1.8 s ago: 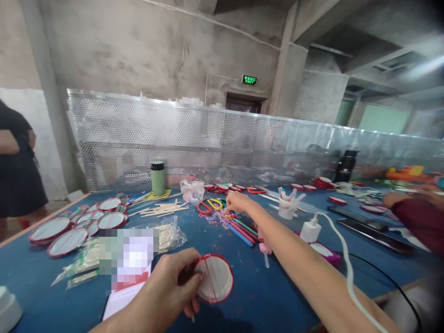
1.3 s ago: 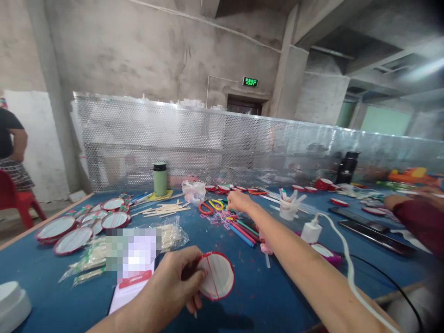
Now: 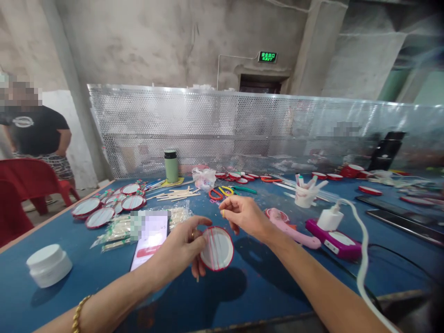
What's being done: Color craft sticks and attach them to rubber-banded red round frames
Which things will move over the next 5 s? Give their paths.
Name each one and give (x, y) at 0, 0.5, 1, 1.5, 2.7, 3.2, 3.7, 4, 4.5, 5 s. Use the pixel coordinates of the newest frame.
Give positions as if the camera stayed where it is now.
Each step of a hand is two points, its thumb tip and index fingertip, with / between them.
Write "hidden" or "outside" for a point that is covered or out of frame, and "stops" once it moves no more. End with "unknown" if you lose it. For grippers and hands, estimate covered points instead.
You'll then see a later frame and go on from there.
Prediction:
red round frame with white face: (216, 249) (220, 263) (220, 276) (220, 276) (220, 276) (219, 275) (212, 245) (220, 256) (222, 257) (219, 254)
yellow rubber band: (221, 212) (224, 220) (226, 226) (227, 226) (235, 229) (236, 233) (235, 238) (228, 249) (227, 250) (221, 250)
left hand: (213, 238)/(215, 231) (213, 239)/(220, 242) (216, 242)/(217, 251) (220, 225)/(226, 232) (230, 248)/(226, 240) (220, 310)/(226, 260) (210, 261)/(213, 233) (216, 274)/(222, 237) (219, 274)/(223, 235) (214, 265)/(223, 230)
right hand: (222, 215)/(222, 213) (224, 219)/(228, 220) (226, 224)/(230, 226) (225, 225)/(229, 227) (237, 226)/(232, 233) (233, 247)/(221, 228) (229, 251)/(222, 227) (222, 265)/(217, 237) (223, 265)/(214, 237) (221, 249)/(213, 241)

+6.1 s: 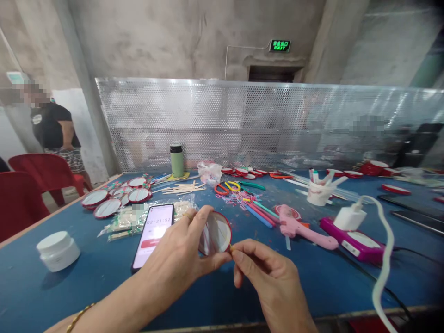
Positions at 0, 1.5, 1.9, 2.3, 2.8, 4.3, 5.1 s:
red round frame with white face: (214, 233) (217, 236) (217, 236) (230, 245) (227, 248) (227, 252) (228, 251)
left hand: (221, 249)/(213, 208) (222, 255)/(217, 210) (222, 256)/(217, 212) (229, 260)/(217, 208) (220, 233)/(224, 230) (218, 234)/(216, 236) (218, 235)/(219, 234)
right hand: (231, 249)/(228, 260) (228, 252)/(222, 269) (236, 246)/(224, 246) (237, 233)/(236, 252) (236, 238)/(235, 254) (237, 247)/(227, 243) (239, 249)/(227, 245)

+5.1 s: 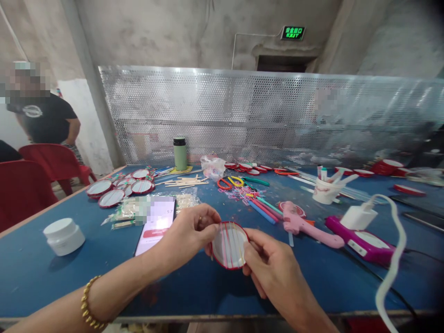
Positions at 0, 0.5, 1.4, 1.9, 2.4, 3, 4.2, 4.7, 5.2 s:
red round frame with white face: (230, 245) (228, 247) (231, 247) (231, 246) (232, 245) (234, 243) (234, 235) stops
thin small wooden pick: hidden hidden (202, 268) (198, 262) (198, 269) (200, 279) (207, 294) (210, 290) (211, 291)
left hand: (220, 229)/(221, 228) (219, 230)/(218, 233) (223, 229)/(222, 231) (224, 226)/(222, 227) (223, 227)/(226, 229) (233, 232)/(228, 244) (232, 244)/(231, 257) (232, 243)/(227, 252) (235, 240)/(229, 250)
right hand: (241, 244)/(229, 239) (242, 246)/(229, 241) (245, 246)/(231, 240) (245, 244)/(234, 243) (245, 244)/(234, 244) (248, 243)/(238, 245) (242, 245)/(233, 228) (237, 252)/(232, 228) (237, 255)/(231, 230)

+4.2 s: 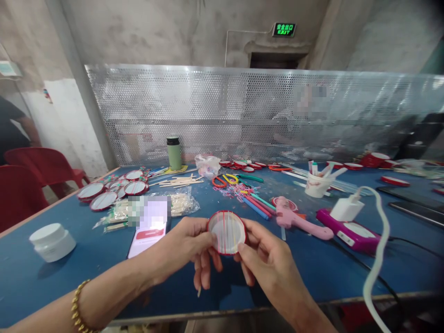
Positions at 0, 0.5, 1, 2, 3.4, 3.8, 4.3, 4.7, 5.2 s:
red round frame with white face: (226, 232) (225, 231) (225, 231) (224, 238) (222, 244) (222, 243) (222, 244) (223, 244) (227, 239)
thin small wooden pick: (199, 291) (202, 288) (203, 289) hidden hidden hidden hidden hidden (193, 272)
left hand: (224, 241)/(224, 253) (224, 240)/(220, 248) (227, 236)/(222, 247) (216, 227)/(218, 224) (214, 224)/(215, 228) (211, 223)/(218, 225) (216, 223)/(216, 228) (218, 220)/(218, 225) (218, 223)/(215, 238)
right hand: (234, 242)/(225, 225) (229, 248)/(225, 225) (229, 251)/(224, 227) (234, 237)/(226, 238) (233, 243)/(228, 247) (233, 243)/(228, 248) (233, 242)/(228, 246) (233, 242)/(228, 245) (236, 239)/(233, 247)

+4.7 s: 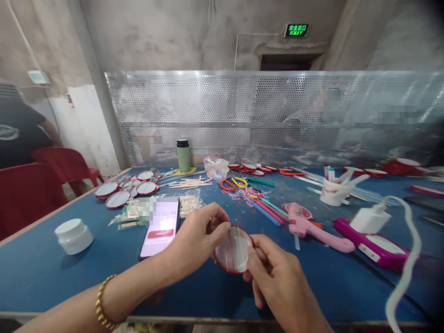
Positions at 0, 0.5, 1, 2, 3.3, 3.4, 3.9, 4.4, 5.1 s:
red round frame with white face: (233, 250) (237, 244) (235, 246) (233, 227) stops
wooden craft stick: hidden hidden hidden hidden hidden hidden (199, 183) (230, 199) (238, 256)
thin small wooden pick: hidden (202, 275) (203, 277) hidden hidden hidden hidden hidden (228, 284)
left hand: (229, 224)/(228, 230) (229, 227)/(224, 243) (230, 237)/(225, 244) (223, 216)/(222, 221) unknown
right hand: (243, 248)/(238, 251) (246, 245)/(243, 253) (246, 240)/(237, 236) (282, 239)/(272, 245) (281, 243)/(273, 248) (281, 243)/(272, 246) (280, 241)/(271, 247) (280, 236)/(271, 245) (263, 207)/(266, 214)

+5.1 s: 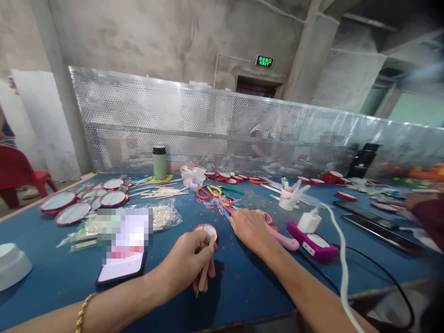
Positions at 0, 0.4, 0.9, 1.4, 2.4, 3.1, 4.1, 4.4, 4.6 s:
wooden craft stick: (207, 264) (208, 263) (213, 264) (217, 276) (221, 287) (219, 282) (212, 293) stops
pink-red marker: (240, 218) (240, 218) (240, 221) (241, 227) (229, 211) (261, 191) (259, 284) (255, 287) (254, 286)
thin small wooden pick: (196, 294) (198, 297) (209, 297) (214, 313) (209, 323) (209, 319) hidden hidden hidden
left hand: (218, 249)/(217, 251) (219, 251)/(216, 257) (226, 248)/(217, 253) (232, 262)/(222, 261) (237, 273)/(229, 278) (236, 269)/(228, 272) (223, 267)/(219, 286) (220, 271)/(217, 283) (222, 269)/(217, 278)
right hand: (233, 214)/(235, 221) (242, 203)/(244, 210) (236, 208)/(231, 204) (243, 223)/(236, 214) (230, 215)/(221, 212) (245, 186)/(237, 175) (235, 262)/(229, 262) (234, 266)/(226, 267) (233, 267)/(225, 267)

